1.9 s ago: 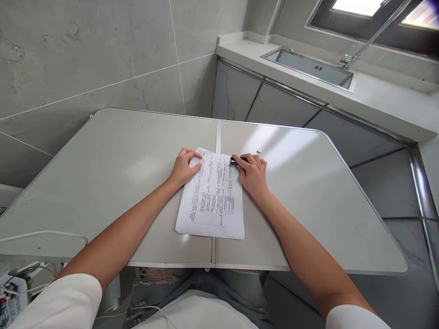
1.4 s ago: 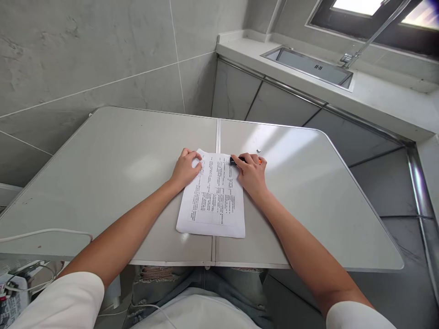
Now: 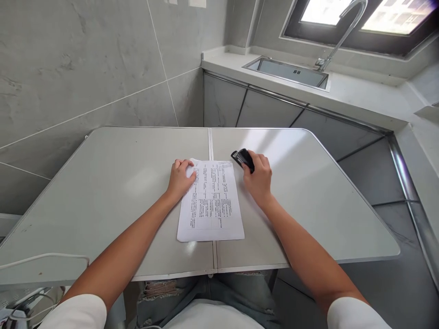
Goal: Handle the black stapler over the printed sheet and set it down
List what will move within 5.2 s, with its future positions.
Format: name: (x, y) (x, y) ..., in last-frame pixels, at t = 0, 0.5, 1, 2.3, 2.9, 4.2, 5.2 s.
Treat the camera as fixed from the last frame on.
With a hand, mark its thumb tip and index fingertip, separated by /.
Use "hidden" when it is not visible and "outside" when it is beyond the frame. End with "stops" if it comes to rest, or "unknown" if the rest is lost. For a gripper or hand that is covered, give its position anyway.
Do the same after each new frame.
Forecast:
black stapler with orange button: (244, 160) (212, 190) (252, 190) (258, 192) stops
printed white paper sheets: (211, 199) (209, 203) (251, 202) (256, 203) stops
left hand: (194, 172)/(194, 167) (189, 167)/(190, 164) (191, 170)/(191, 167) (173, 157)/(165, 162) (169, 156)/(163, 168) (175, 158)/(168, 172) (191, 172)/(188, 182)
right hand: (247, 166)/(245, 150) (216, 195)/(212, 188) (255, 198)/(257, 191) (267, 154)/(274, 165) (263, 157)/(270, 166) (261, 159)/(268, 167) (260, 159)/(267, 168)

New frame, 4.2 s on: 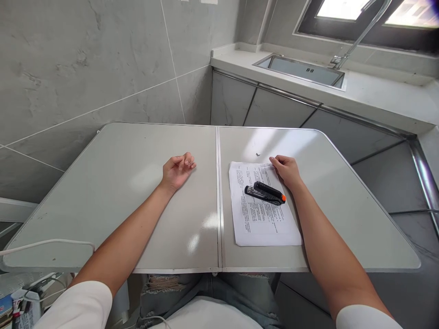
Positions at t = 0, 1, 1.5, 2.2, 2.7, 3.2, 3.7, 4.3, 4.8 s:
black stapler with orange button: (265, 193) (265, 193) (265, 193) (260, 195) (256, 198) (247, 199) (242, 200) (217, 202) (190, 200)
printed white paper sheets: (263, 204) (263, 204) (263, 204) (258, 208) (254, 212) (244, 212) (239, 213) (213, 216) (186, 215)
left hand: (183, 154)/(175, 168) (198, 170)/(195, 179) (204, 178)/(210, 180) (205, 177)/(210, 181) (205, 177)/(210, 181) (205, 175)/(210, 179) (199, 167)/(204, 170) (180, 153)/(183, 154) (159, 147)/(163, 148)
right hand: (270, 159)/(277, 168) (269, 159)/(276, 169) (270, 168)/(269, 176) (253, 200)/(246, 194) (250, 205)/(241, 198) (236, 202)/(232, 197) (230, 202)/(227, 198) (201, 208)/(197, 201) (172, 207)/(171, 201)

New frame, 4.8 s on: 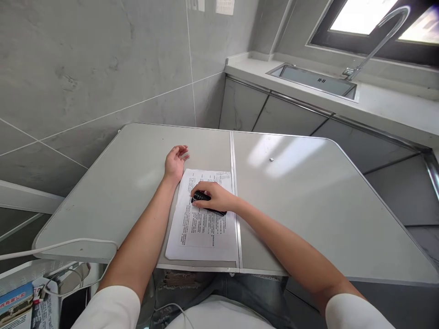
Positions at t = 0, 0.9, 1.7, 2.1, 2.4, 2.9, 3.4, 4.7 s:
small strip of staples: (271, 159) (267, 160) (226, 161) (216, 164) stops
left hand: (180, 148)/(183, 149) (196, 157)/(199, 160) (212, 170)/(213, 172) (209, 171)/(210, 174) stops
right hand: (194, 206)/(191, 200) (266, 162)/(265, 161) (230, 164)/(226, 162) (225, 160)/(223, 159) (235, 162)/(233, 165) (230, 168)/(229, 168) (229, 170)/(230, 170) (231, 167)/(230, 171)

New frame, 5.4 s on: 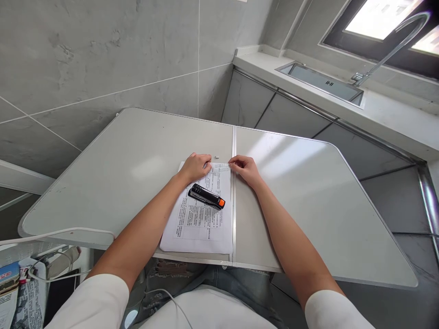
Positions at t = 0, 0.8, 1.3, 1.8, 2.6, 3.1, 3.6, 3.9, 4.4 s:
black stapler with orange button: (206, 196) (206, 196) (206, 196) (206, 196) (208, 193) (215, 197) (228, 200) (238, 200) (242, 198)
printed white paper sheets: (201, 207) (201, 207) (201, 207) (202, 205) (203, 203) (210, 208) (222, 210) (232, 211) (236, 208)
left hand: (208, 164)/(208, 168) (210, 164)/(209, 165) (209, 160)/(211, 163) (210, 162)/(210, 166) (210, 159)/(210, 163) (207, 156)/(209, 160) (207, 157)/(209, 161) (211, 162)/(215, 160) (214, 165)/(218, 157)
right hand: (231, 164)/(229, 165) (232, 170)/(230, 169) (240, 162)/(247, 165) (224, 163)/(230, 168) (228, 187)/(227, 193) (236, 192)/(233, 195) (249, 196)/(244, 194) (258, 196)/(253, 191) (260, 193)/(255, 188)

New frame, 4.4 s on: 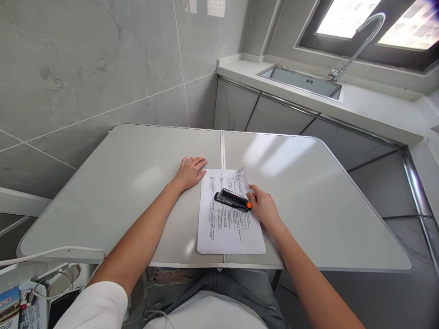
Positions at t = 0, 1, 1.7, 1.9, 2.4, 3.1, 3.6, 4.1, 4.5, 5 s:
black stapler with orange button: (233, 200) (228, 198) (225, 178) stops
left hand: (204, 170)/(209, 162) (209, 183)/(213, 177) (209, 187)/(213, 178) (212, 187)/(213, 180) (214, 187)/(207, 182) (214, 188)/(207, 184) (215, 186)/(213, 177) (203, 155)/(210, 168) (206, 157)/(211, 171) (204, 161)/(203, 165)
right hand: (250, 193)/(246, 189) (233, 202)/(228, 193) (229, 182)/(223, 174) (229, 181)/(223, 174) (246, 172)/(242, 181) (243, 173)/(251, 182) (225, 183)/(226, 177) (228, 185)/(220, 183) (224, 189)/(215, 185) (228, 186)/(225, 180)

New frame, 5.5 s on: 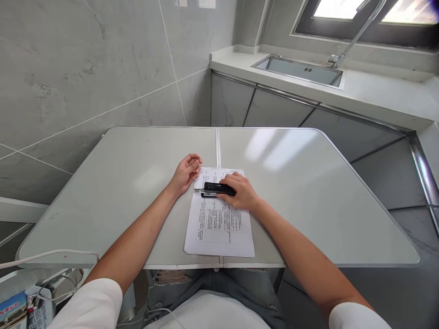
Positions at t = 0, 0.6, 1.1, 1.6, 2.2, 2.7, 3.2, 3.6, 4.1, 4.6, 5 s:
black stapler with orange button: (218, 190) (218, 189) (216, 189) (216, 189) (219, 189) (219, 189) (219, 189) (218, 189) (217, 188) (218, 184) (223, 173)
small strip of staples: hidden (202, 169) (207, 173) (206, 175) (233, 163) (248, 156) stops
left hand: (200, 162)/(199, 159) (204, 170)/(204, 168) (211, 177)/(209, 171) (211, 178)/(205, 175) (187, 161)/(190, 161) (194, 166)/(199, 160) (192, 166)/(197, 166) (192, 164)/(197, 165) (194, 163)/(199, 164) (200, 164)/(202, 161) (204, 168)/(202, 165)
right hand: (218, 195)/(220, 188) (219, 193)/(219, 188) (214, 196)/(208, 175) (213, 195)/(207, 175) (241, 164)/(240, 154) (245, 166)/(245, 161) (246, 160)/(244, 168) (219, 199)/(217, 188) (218, 192)/(213, 183) (220, 186)/(215, 178) (225, 177)/(223, 170)

